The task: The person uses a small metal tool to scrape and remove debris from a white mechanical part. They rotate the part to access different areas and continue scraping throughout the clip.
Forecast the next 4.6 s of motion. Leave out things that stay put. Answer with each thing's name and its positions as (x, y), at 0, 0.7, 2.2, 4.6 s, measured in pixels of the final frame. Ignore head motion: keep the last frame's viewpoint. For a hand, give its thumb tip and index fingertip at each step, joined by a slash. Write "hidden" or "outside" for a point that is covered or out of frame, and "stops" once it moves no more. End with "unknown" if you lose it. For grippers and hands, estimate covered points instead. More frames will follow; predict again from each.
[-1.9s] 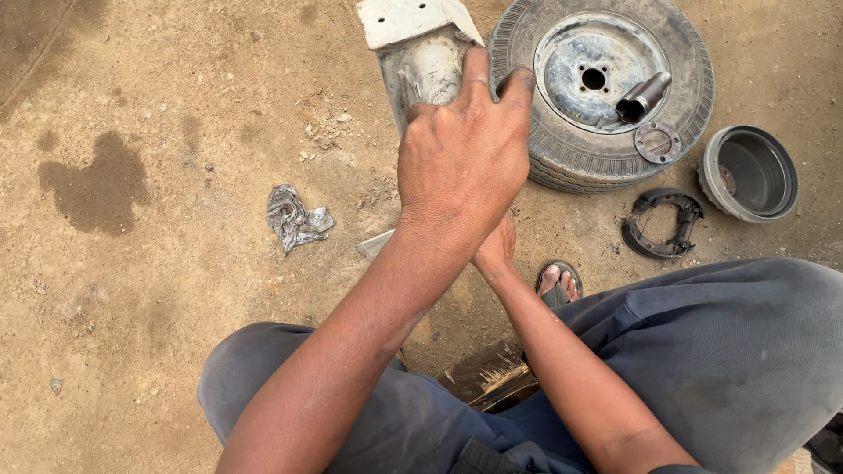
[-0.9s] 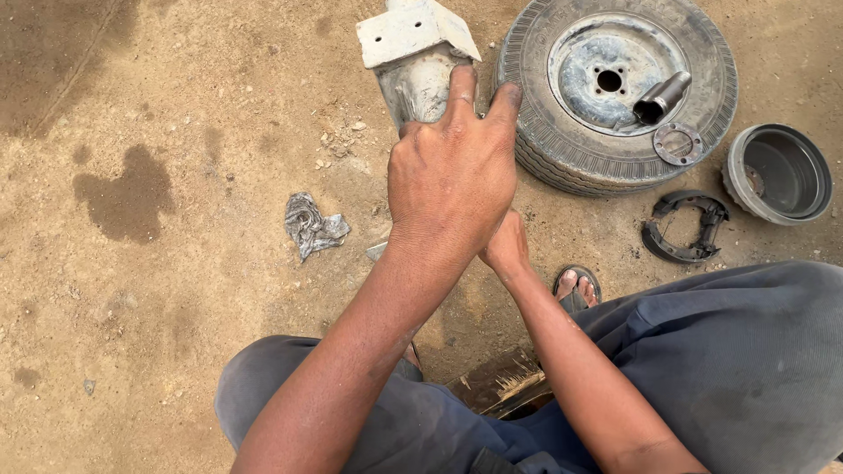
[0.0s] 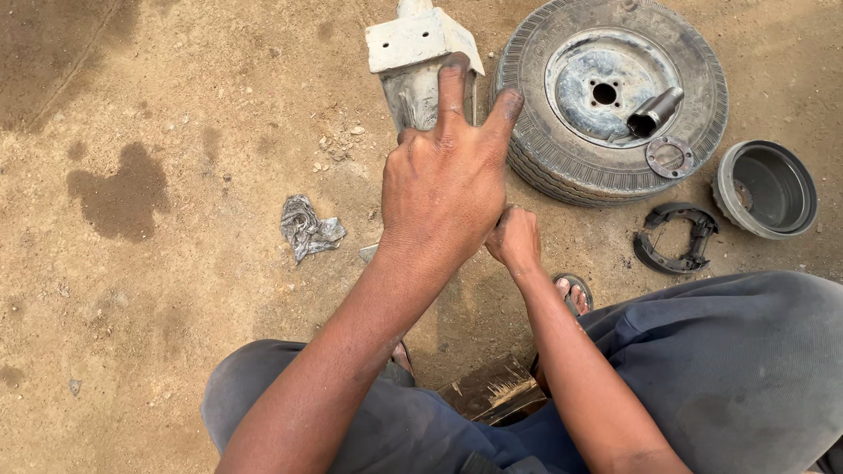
white metal mechanical part: (419, 103) (483, 214) (455, 198) (394, 218)
small metal scraping tool: hidden (506, 218) (462, 237) hidden
left hand: (484, 155)/(503, 99) (453, 168)/(519, 103) (421, 166)/(458, 70) (401, 100)/(427, 71)
right hand: (471, 232)/(490, 239) (516, 223)/(518, 221) (472, 243)/(463, 262) (455, 240)/(445, 236)

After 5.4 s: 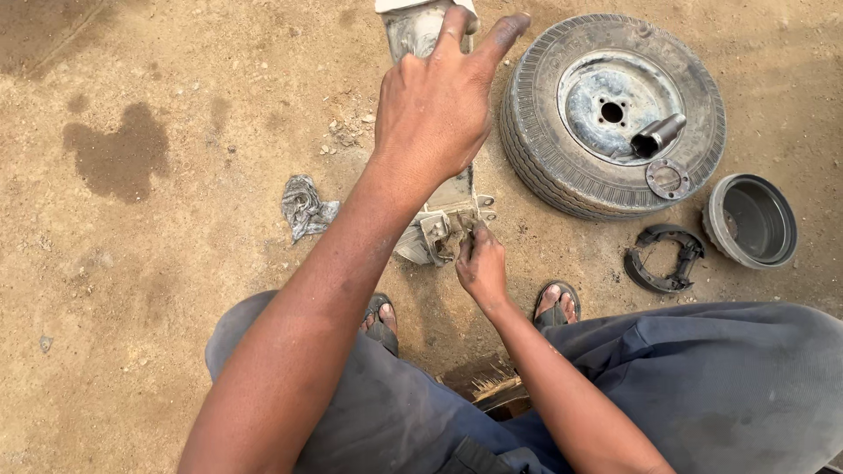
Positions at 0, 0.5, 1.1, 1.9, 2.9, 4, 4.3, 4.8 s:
white metal mechanical part: (450, 188) (461, 184) (463, 166) (470, 158) (473, 172) (467, 161) (469, 162) (473, 166)
small metal scraping tool: (476, 215) (469, 244) (463, 245) hidden hidden hidden hidden hidden
left hand: (464, 67)/(517, 5) (464, 73)/(510, 14) (461, 64)/(506, 11) (461, 53)/(471, 15) (470, 60)/(495, 1) (459, 49)/(461, 20) (459, 53)/(465, 21) (458, 57)/(469, 24)
right hand: (471, 226)/(467, 226) (467, 248)/(468, 232) (468, 248)/(468, 238) (488, 235)/(482, 225) (482, 248)/(473, 233) (484, 243)/(477, 231) stops

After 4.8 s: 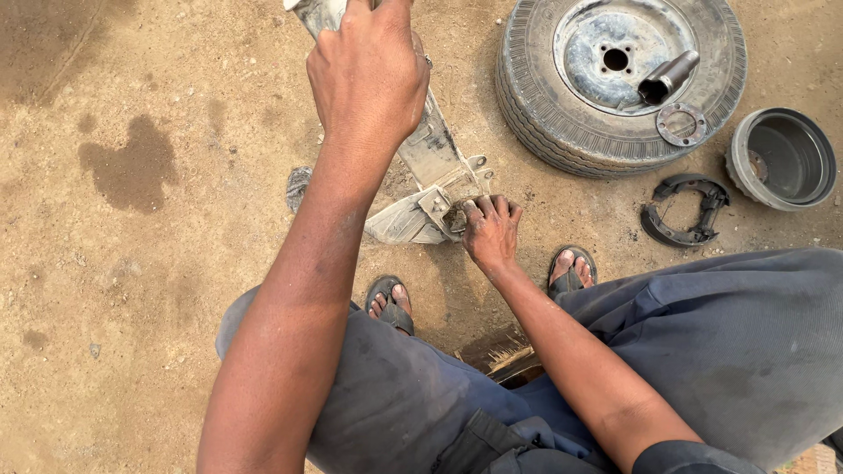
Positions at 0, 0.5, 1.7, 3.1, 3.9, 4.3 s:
white metal mechanical part: (428, 145) (425, 143) (430, 141) (436, 140) (444, 147) (443, 120)
small metal scraping tool: hidden hidden (461, 222) (452, 228) (465, 242) (466, 216)
left hand: (391, 33)/outside (393, 29)/outside (398, 40)/outside (406, 45)/outside (408, 57)/outside (408, 39)/outside
right hand: (474, 217)/(465, 205) (474, 220)/(466, 206) (473, 235)/(466, 223) (453, 233)/(453, 226) (473, 225)/(469, 223) (472, 247)/(473, 239)

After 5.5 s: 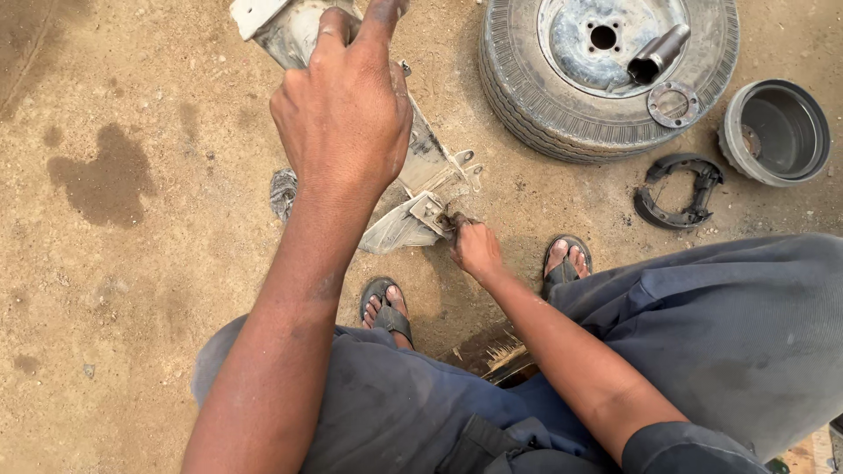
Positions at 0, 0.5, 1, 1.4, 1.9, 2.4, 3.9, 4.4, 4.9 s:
white metal mechanical part: (419, 155) (412, 161) (415, 166) (420, 179) (410, 166) (426, 169) (388, 157) stops
small metal scraping tool: (447, 222) (445, 221) (451, 215) (459, 233) (449, 238) (465, 239) (458, 247) (449, 214) (462, 226)
left hand: (391, 68)/(394, 2) (384, 64)/(387, 1) (386, 65)/(385, 8) (386, 68)/(385, 10) (382, 58)/(379, 6) (389, 62)/(394, 5) (348, 92)/(353, 46) (356, 98)/(365, 47) (356, 93)/(366, 45)
right hand: (465, 236)/(472, 226) (466, 246)/(470, 226) (457, 247)/(466, 233) (466, 240)/(464, 226) (463, 251)/(464, 237) (470, 249)/(457, 239) (468, 256)/(478, 242) (454, 218)/(464, 203) (469, 224)/(472, 216)

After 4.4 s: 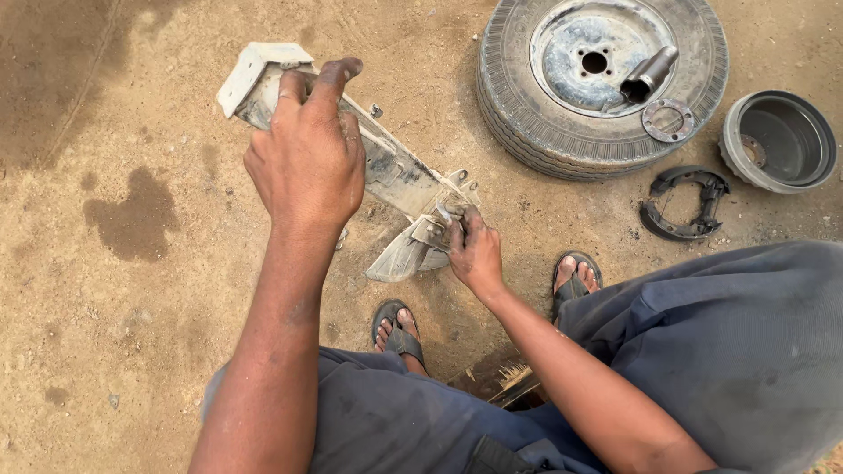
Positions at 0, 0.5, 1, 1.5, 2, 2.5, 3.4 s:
white metal mechanical part: (382, 169) (382, 164) (392, 171) (404, 178) (402, 185) (407, 182) (406, 201)
small metal scraping tool: (447, 216) (460, 227) (466, 224) (448, 219) (474, 231) (448, 218) (484, 182)
left hand: (343, 108)/(349, 60) (344, 103)/(350, 57) (362, 106)/(362, 60) (375, 108)/(379, 59) (375, 107)/(381, 53) (383, 106)/(383, 55) (380, 104)/(385, 58)
right hand: (452, 220)/(461, 205) (467, 225)/(470, 217) (464, 228)/(471, 214) (449, 223)/(452, 212) (467, 227)/(469, 219) (448, 227)/(459, 214) (471, 206)/(480, 194)

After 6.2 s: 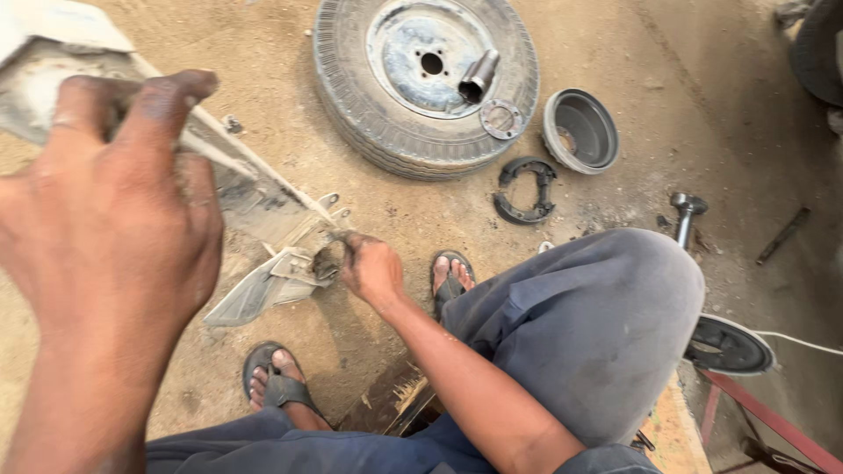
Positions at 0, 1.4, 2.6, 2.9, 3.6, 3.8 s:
white metal mechanical part: hidden (118, 154) (98, 143) (93, 133) (96, 147) (105, 145)
small metal scraping tool: (335, 237) (404, 244) (367, 222) (366, 231) stops
right hand: (351, 251)/(340, 242) (395, 247)/(389, 229) (379, 228)/(378, 225) (378, 236)/(378, 232) (373, 230)/(372, 227) (372, 233)/(371, 230)

